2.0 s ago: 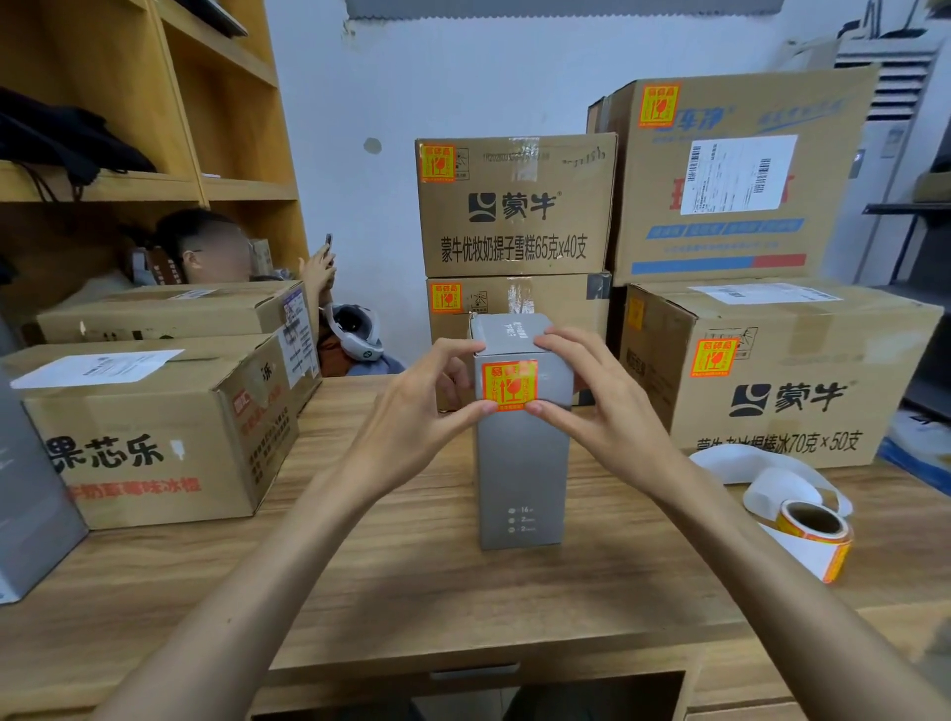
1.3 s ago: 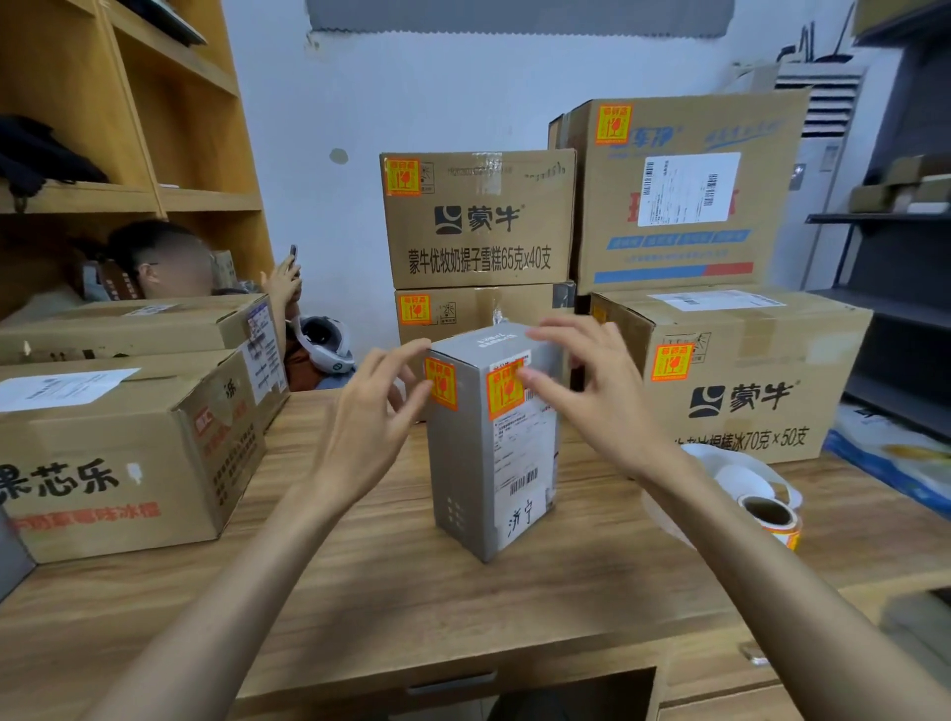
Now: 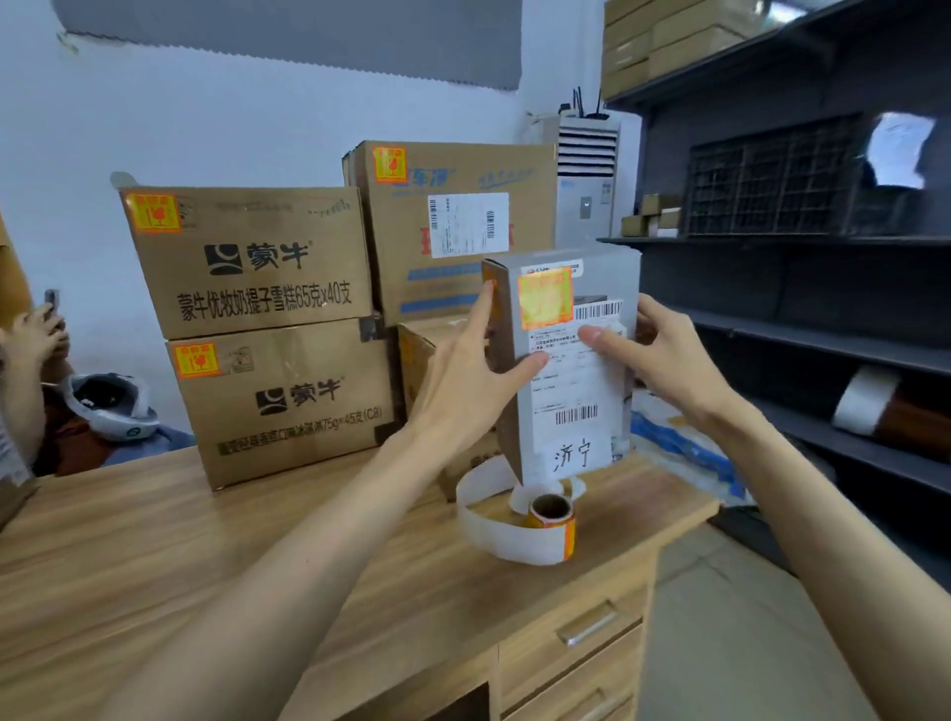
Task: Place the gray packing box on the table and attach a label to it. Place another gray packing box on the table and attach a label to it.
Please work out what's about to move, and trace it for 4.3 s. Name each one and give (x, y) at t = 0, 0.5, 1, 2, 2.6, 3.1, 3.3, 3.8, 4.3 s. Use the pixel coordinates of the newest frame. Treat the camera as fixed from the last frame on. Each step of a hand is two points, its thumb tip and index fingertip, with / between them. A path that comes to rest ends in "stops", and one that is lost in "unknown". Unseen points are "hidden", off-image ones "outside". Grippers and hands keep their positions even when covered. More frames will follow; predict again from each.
gray box with handwritten shipping label: (562, 364) (620, 395) (615, 405) hidden hidden hidden hidden (613, 405) (613, 405)
gray box with torn shipping labels: hidden hidden hidden hidden hidden hidden outside (90, 571) (258, 509)
left hand: (545, 352)/(483, 272) (609, 388)/(566, 317) (605, 404)/(568, 338) outside unknown
right hand: (588, 332)/(593, 310) (647, 369)/(652, 349) (639, 389)/(644, 370) outside/(18, 451) outside outside outside (165, 454)/(163, 403) (301, 429)/(298, 389)

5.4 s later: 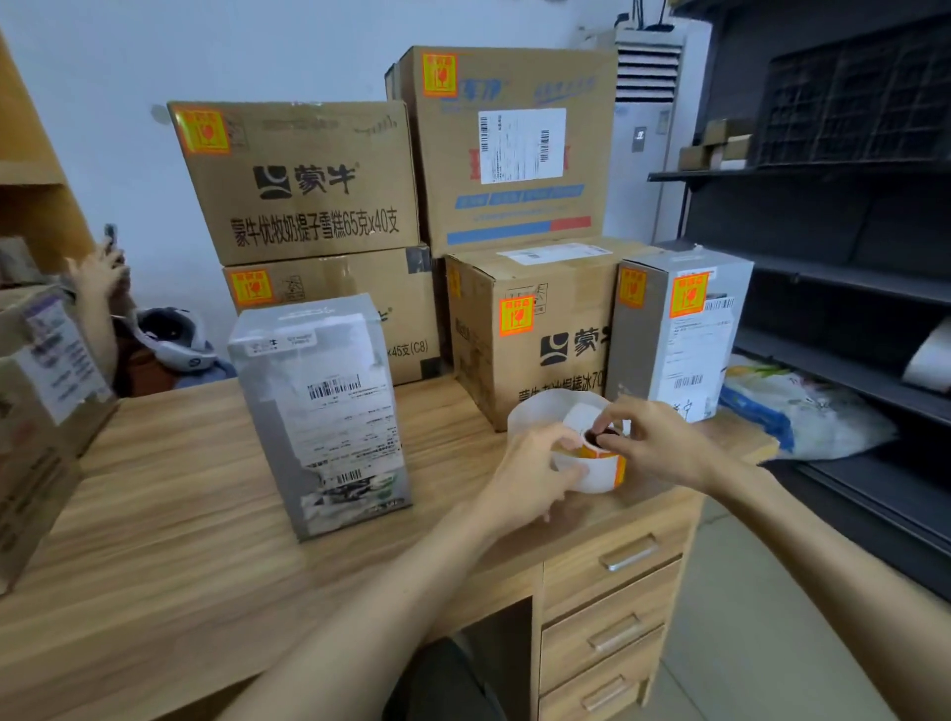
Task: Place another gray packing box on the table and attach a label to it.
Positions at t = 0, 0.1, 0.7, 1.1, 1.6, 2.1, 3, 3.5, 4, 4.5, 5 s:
roll of orange labels with backing strip: (602, 458) (600, 455) (581, 457) stops
orange fragile label: hidden hidden (572, 473) (561, 469) (559, 469) (557, 479) (563, 485) (558, 483) (581, 483) (601, 482) (593, 452)
left hand: (581, 463)/(580, 443) (588, 467)/(586, 455) (553, 458)/(557, 463) (537, 449)/(542, 454) (536, 463)/(542, 465) (543, 471)/(549, 473) (546, 472)/(560, 471) (547, 471)/(555, 471) (538, 467)/(547, 467) (537, 464)/(547, 463) (527, 449)/(523, 430)
right hand: (601, 439)/(597, 439) (602, 443)/(601, 446) (577, 465)/(574, 455) (566, 456)/(570, 454) (566, 452)/(571, 444) (561, 474)/(577, 472) (554, 475)/(564, 482) (563, 476)/(568, 486) (598, 486)/(597, 490) (620, 482)/(618, 482) (617, 457)/(619, 467)

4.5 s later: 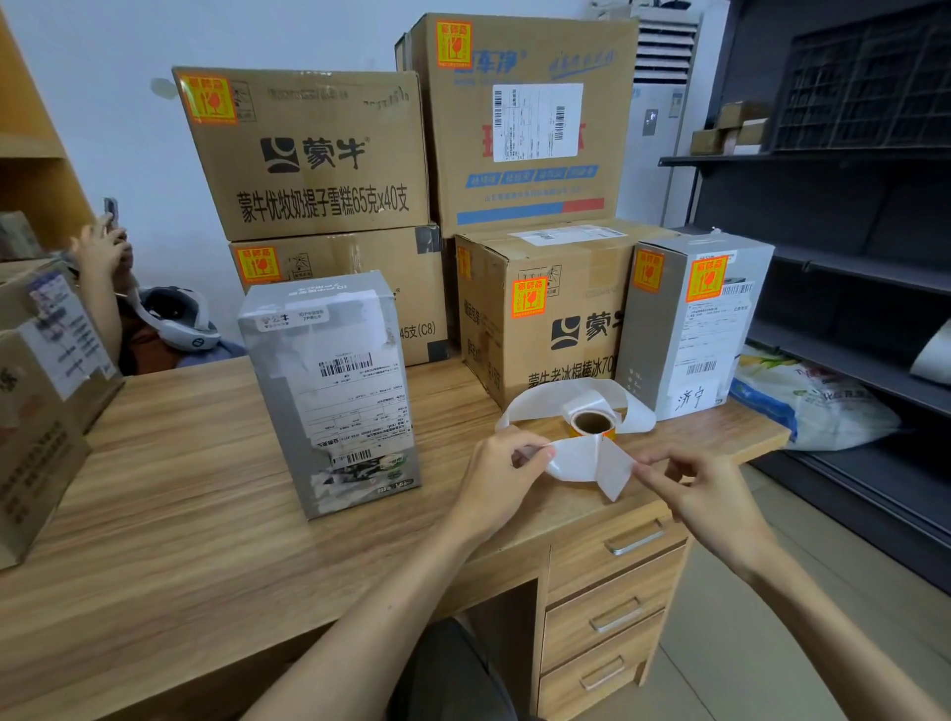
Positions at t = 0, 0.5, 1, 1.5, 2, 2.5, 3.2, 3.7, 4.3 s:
orange fragile label: (614, 467) (607, 436) (511, 432) (391, 428) (324, 387) (284, 349) stops
left hand: (548, 447)/(558, 446) (538, 432)/(535, 413) (462, 406)/(458, 424) (377, 415)/(378, 421) (297, 377)/(301, 381) (258, 329)/(257, 343) (255, 325)/(249, 347) (252, 319)/(227, 276) (250, 330)/(250, 298)
right hand: (633, 467)/(631, 467) (632, 442)/(634, 451) (486, 449)/(499, 459) (415, 431)/(441, 441) (346, 371)/(353, 384) (306, 335)/(316, 351) (300, 330)/(318, 348) (298, 308)/(335, 293) (297, 324)/(308, 292)

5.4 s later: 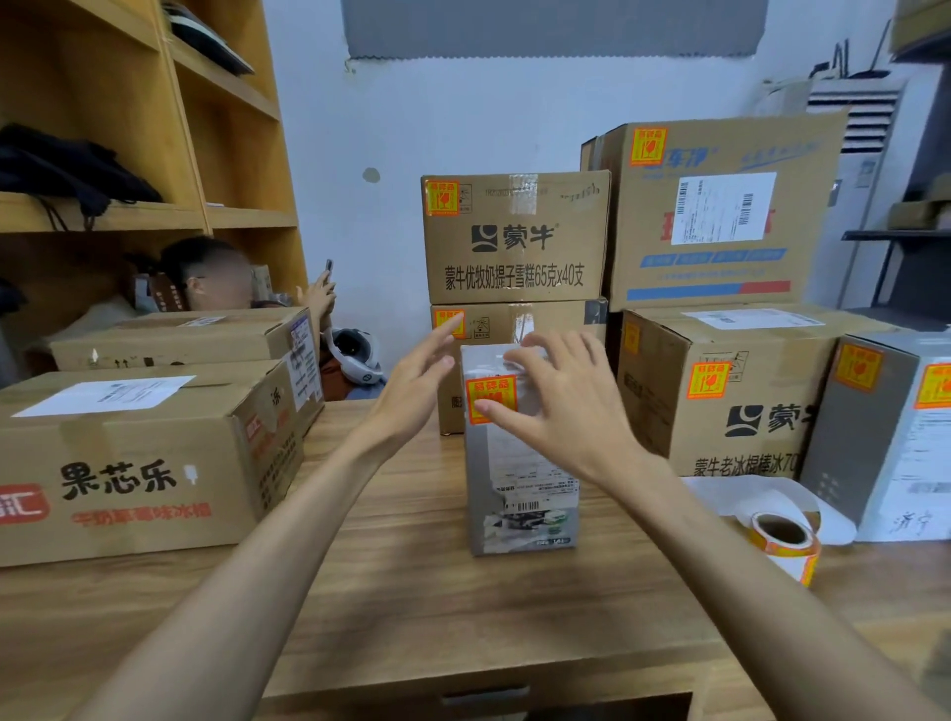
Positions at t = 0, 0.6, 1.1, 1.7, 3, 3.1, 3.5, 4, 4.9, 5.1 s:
orange fragile label: (492, 398) (553, 403) hidden hidden hidden hidden hidden hidden hidden hidden
left hand: (449, 353)/(466, 317) (477, 387)/(490, 353) (506, 395)/(511, 357) (717, 528)/(718, 508) (718, 541)/(753, 523) (716, 539)/(746, 540) (735, 560)/(741, 561) (724, 558)/(730, 563) (727, 558)/(751, 572) (726, 561)/(756, 569)
right hand: (482, 399)/(512, 367) (527, 393)/(545, 373) (574, 387)/(563, 360) (733, 491)/(742, 493) (756, 554)/(763, 549) (754, 552)/(766, 548) (758, 568)/(766, 556) (779, 563)/(769, 553) (734, 570)/(755, 575) (735, 567)/(759, 578)

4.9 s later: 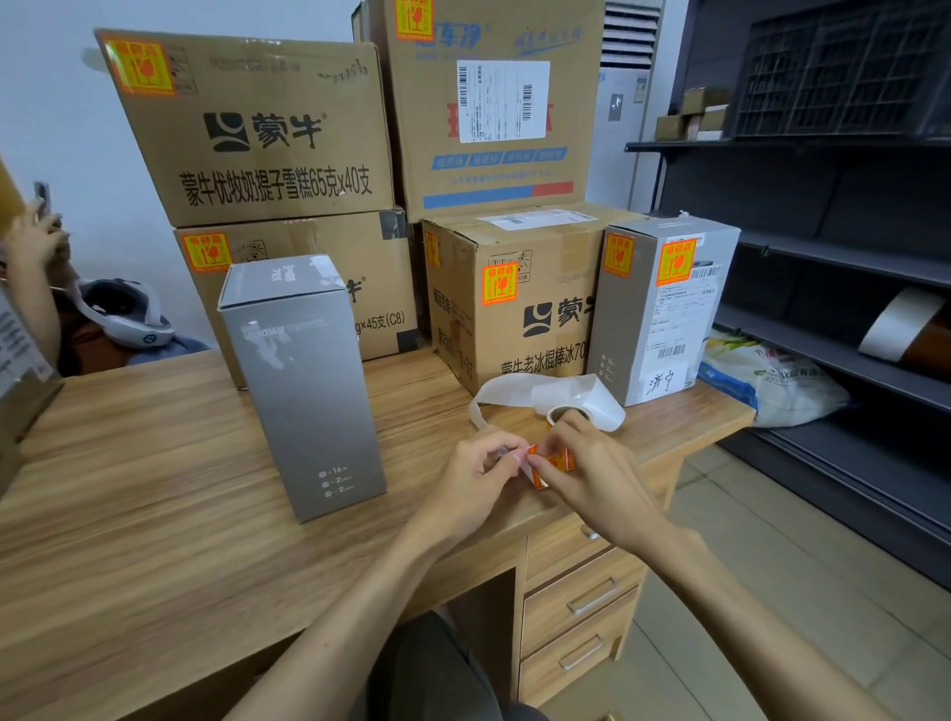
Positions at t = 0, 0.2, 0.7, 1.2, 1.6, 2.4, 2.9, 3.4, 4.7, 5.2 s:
orange fragile label: (545, 464) (546, 466) (547, 469) (539, 466) (574, 467) (521, 426) (439, 414) (314, 385) (271, 336) (261, 334)
left hand: (522, 449)/(540, 456) (521, 452)/(543, 452) (527, 453)/(547, 453) (521, 451)/(539, 449) (513, 448)/(529, 444) (494, 409)/(501, 426) (422, 413)/(427, 417) (282, 388)/(285, 392) (243, 321)/(237, 337) (253, 324)/(214, 353)
right hand: (527, 458)/(545, 458) (527, 455)/(547, 459) (534, 455)/(549, 461) (553, 460)/(558, 471) (593, 463)/(596, 471) (547, 433)/(557, 444) (446, 447)/(460, 451) (346, 369)/(352, 377) (301, 323)/(316, 336) (286, 327)/(319, 339)

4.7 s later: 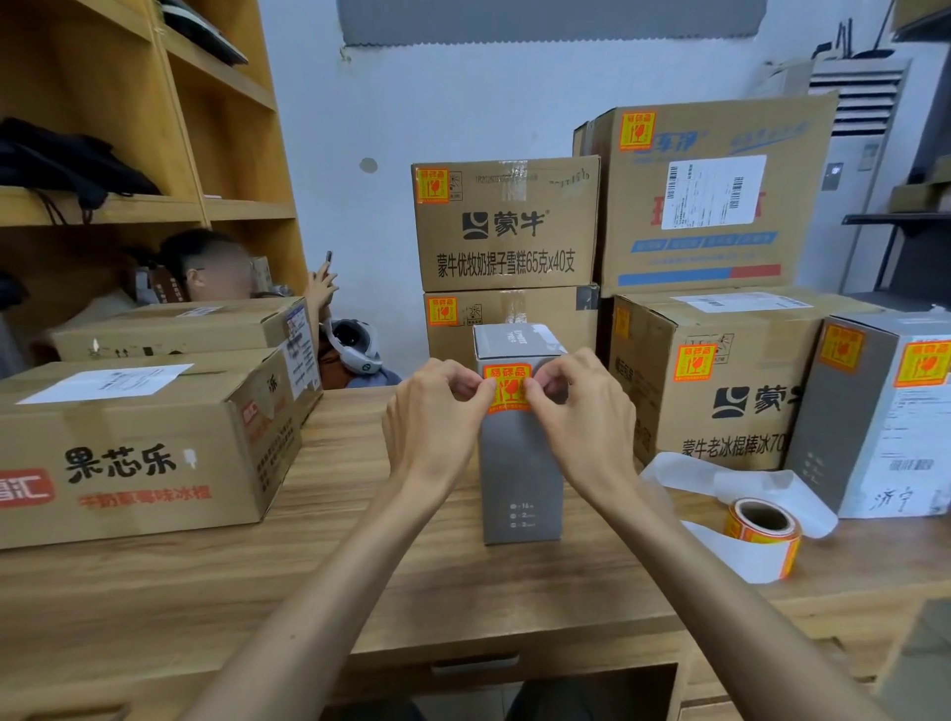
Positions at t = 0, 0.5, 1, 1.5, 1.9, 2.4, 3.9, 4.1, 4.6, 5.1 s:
gray box with torn shipping labels: (520, 436) (520, 436) (520, 436) (520, 436) (516, 432) (516, 437) (789, 380) (787, 396) (780, 416) (787, 414)
orange fragile label: hidden hidden hidden hidden hidden (522, 384) (796, 328) (795, 347) (790, 363) (795, 364)
orange fragile label: (507, 387) (499, 384) (499, 385) (500, 386) (499, 384) (465, 376) (731, 311) (733, 330) (739, 354) (734, 349)
left hand: (491, 372)/(482, 384) (495, 375)/(466, 393) (478, 360)/(481, 340) (483, 379)/(483, 343) (488, 400)/(481, 342) (462, 390)/(464, 332) (790, 360)/(737, 265) (783, 377)/(739, 288) (780, 390)/(762, 318) (777, 380)/(749, 311)
right hand: (529, 379)/(539, 391) (517, 381)/(541, 394) (519, 365)/(526, 345) (518, 383)/(527, 346) (514, 402)/(527, 342) (501, 408)/(506, 350) (810, 331)/(856, 271) (807, 351)/(845, 296) (800, 366)/(830, 328) (800, 354)/(827, 315)

